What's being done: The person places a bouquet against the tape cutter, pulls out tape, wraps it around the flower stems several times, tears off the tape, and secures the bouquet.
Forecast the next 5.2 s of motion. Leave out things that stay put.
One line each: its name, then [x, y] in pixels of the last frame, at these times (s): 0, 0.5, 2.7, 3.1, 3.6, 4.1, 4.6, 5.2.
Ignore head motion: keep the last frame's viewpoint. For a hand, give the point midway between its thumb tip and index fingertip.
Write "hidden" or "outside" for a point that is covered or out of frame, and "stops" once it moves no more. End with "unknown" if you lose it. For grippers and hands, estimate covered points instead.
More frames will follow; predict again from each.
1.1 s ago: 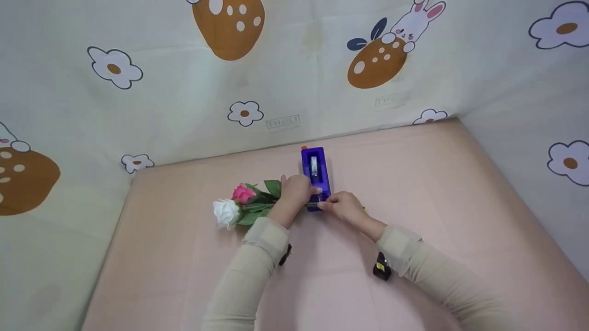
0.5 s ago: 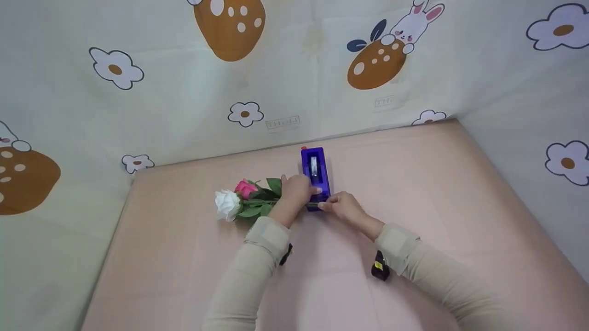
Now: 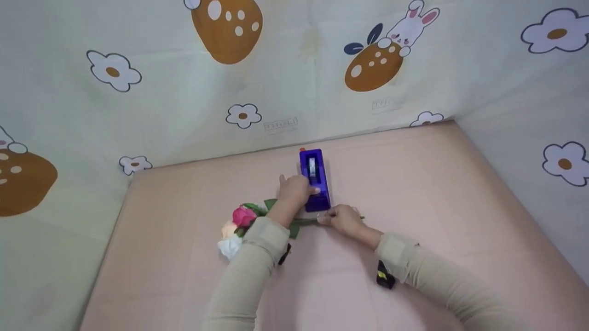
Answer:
bouquet of artificial roses: [254, 211] [252, 220] [258, 153] [258, 142] [261, 142] [264, 143] [263, 147] [266, 152]
left hand: [311, 191] [310, 191] [264, 176] [303, 175] [298, 179] [299, 184] [301, 183] [303, 191]

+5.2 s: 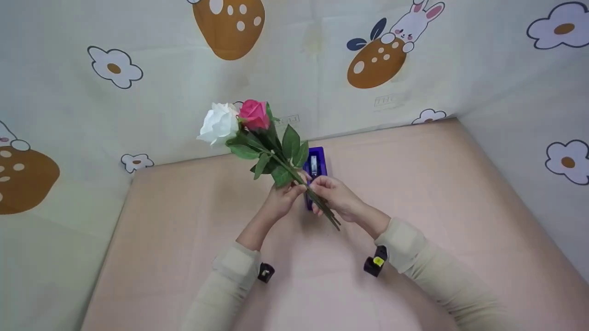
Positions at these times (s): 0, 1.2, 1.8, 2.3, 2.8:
bouquet of artificial roses: [268, 149] [274, 150] [276, 154] [290, 146] [405, 106]
left hand: [305, 188] [304, 193] [306, 196] [305, 187] [223, 173]
right hand: [307, 190] [304, 201] [303, 205] [317, 194] [416, 151]

